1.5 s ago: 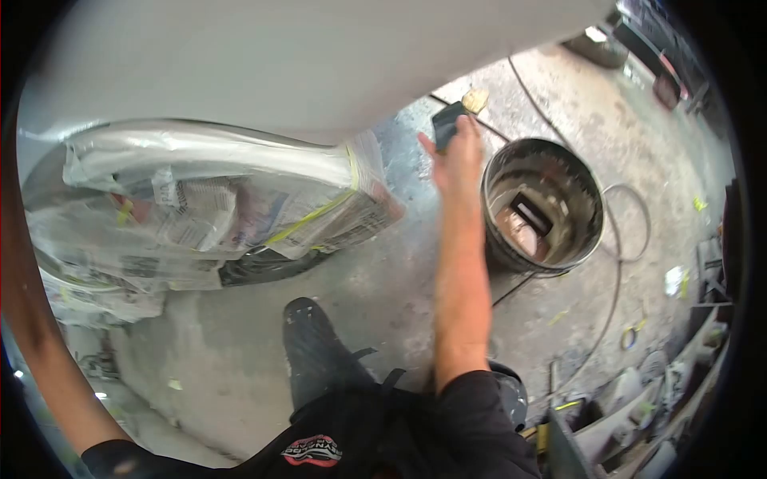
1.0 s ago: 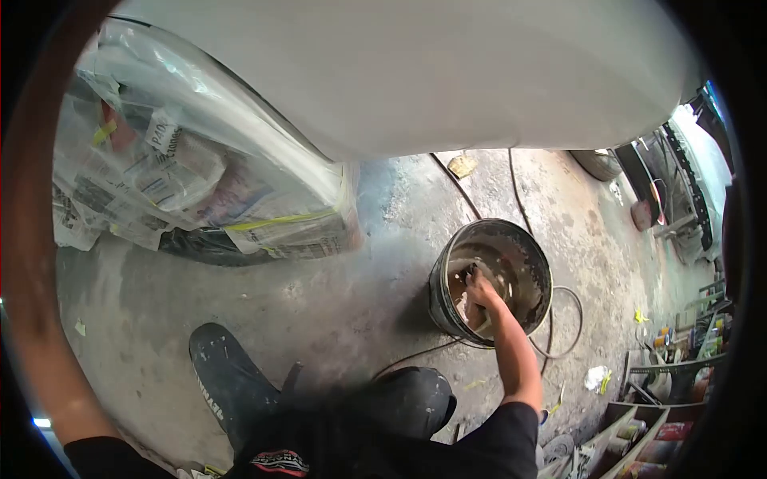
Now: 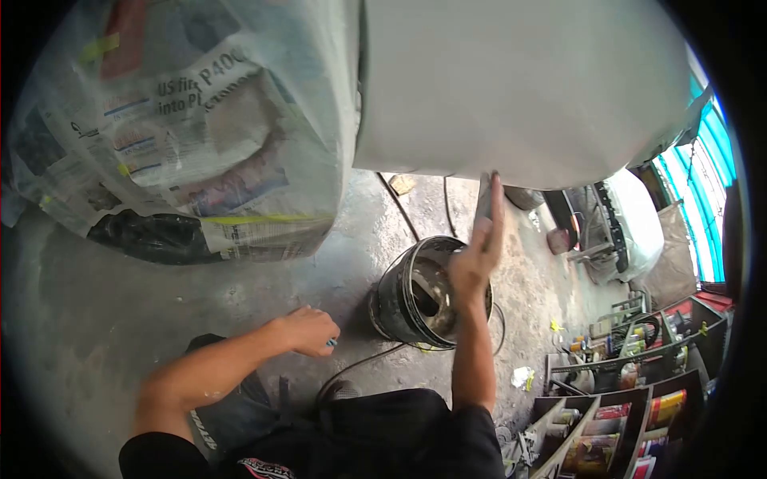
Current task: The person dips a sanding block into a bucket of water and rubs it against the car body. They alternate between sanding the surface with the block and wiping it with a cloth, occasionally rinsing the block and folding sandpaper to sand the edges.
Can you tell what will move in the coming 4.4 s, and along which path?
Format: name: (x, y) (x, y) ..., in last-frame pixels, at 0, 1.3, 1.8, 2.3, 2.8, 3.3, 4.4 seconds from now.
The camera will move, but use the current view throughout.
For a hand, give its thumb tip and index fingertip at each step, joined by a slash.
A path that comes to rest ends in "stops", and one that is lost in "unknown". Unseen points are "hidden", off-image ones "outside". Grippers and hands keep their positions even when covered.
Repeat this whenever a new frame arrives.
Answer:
dark grey folded sandpaper pad: (484, 204) (389, 172) (386, 193) (282, 259) (436, 211) (383, 170) (390, 148)
light blue cloth: (331, 342) (285, 330) (280, 314) (241, 268) (255, 297) (254, 301) (264, 309)
left hand: (329, 349)/(326, 340) (287, 334)/(285, 326) (288, 319)/(287, 309) (264, 262)/(264, 266) (266, 268)/(273, 276) (267, 280)/(272, 280) (285, 297)/(285, 296)
right hand: (482, 217)/(499, 187) (367, 170)/(368, 160) (378, 231)/(395, 177) (311, 285)/(339, 227) (447, 235)/(447, 194) (366, 169)/(361, 151) (371, 173)/(371, 152)

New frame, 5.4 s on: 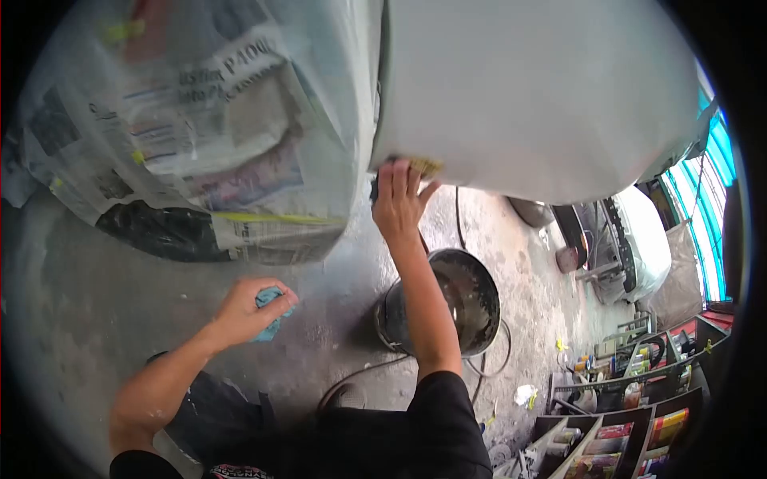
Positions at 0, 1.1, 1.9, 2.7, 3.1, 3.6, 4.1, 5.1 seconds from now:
dark grey folded sandpaper pad: (403, 172) (414, 155) (412, 183) (414, 187) (445, 189) (477, 192) (449, 191) (457, 186)
light blue cloth: (271, 311) (290, 302) hidden (184, 314) (192, 310) (212, 306) (221, 298) (209, 296)
left hand: (293, 299)/(293, 301) (308, 306)/(309, 307) (268, 320)/(267, 294) (204, 286)/(203, 283) (205, 287)/(205, 290) (227, 280)/(226, 283) (230, 272)/(231, 276) (226, 277)/(227, 281)
right hand: (385, 181)/(383, 159) (395, 174)/(385, 148) (427, 175)/(399, 162) (439, 187)/(408, 180) (476, 187)/(466, 188) (475, 186)/(464, 187) (455, 189)/(450, 189) (481, 190)/(470, 173)

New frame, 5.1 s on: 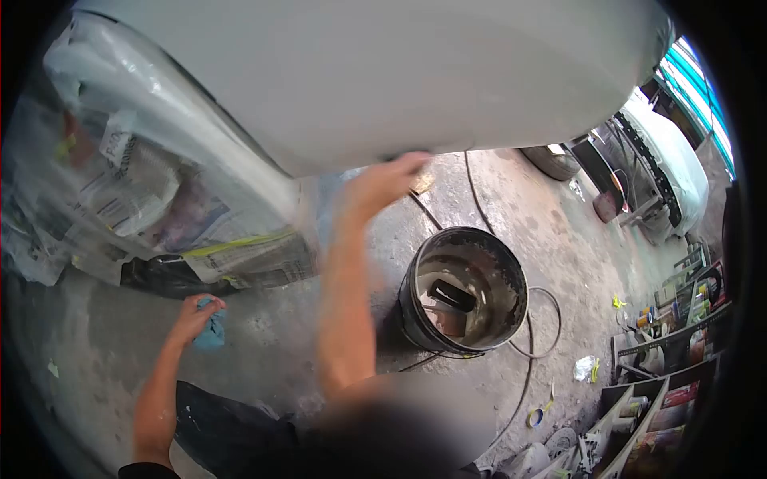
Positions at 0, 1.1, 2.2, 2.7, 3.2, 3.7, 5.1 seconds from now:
dark grey folded sandpaper pad: (398, 158) (425, 155) (441, 142) (361, 156) (334, 137) (320, 141) outside
light blue cloth: (210, 326) (207, 326) (204, 328) (227, 319) (241, 303) (234, 307) (267, 309)
left hand: (220, 307)/(224, 310) (219, 305)/(222, 307) (212, 309)/(216, 309) (238, 306)/(242, 306) (255, 308)/(257, 304) (248, 310)/(252, 307) (278, 318)/(282, 311)
right hand: (423, 153)/(416, 138) (427, 162)/(407, 145) (435, 143)/(464, 136) (313, 177)/(330, 142) (302, 168)/(297, 139) (315, 173)/(299, 153) (147, 25)/(115, 8)

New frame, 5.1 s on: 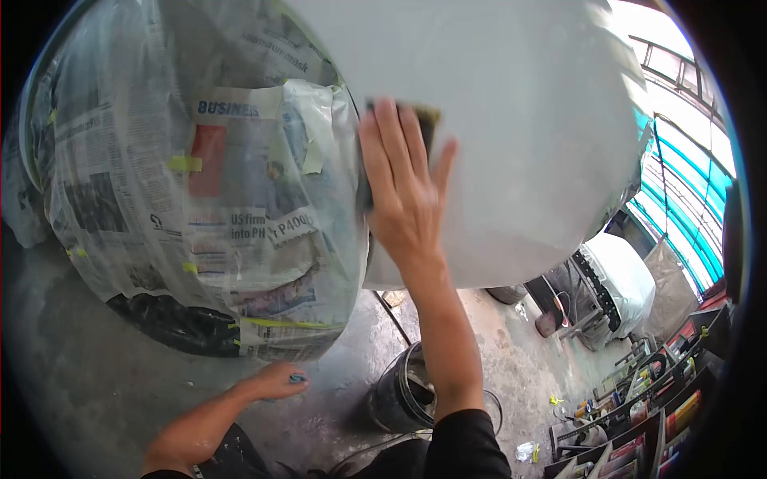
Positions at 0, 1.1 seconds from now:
dark grey folded sandpaper pad: (405, 134) (411, 262)
right hand: (387, 175)/(373, 134) (401, 285)/(394, 258)

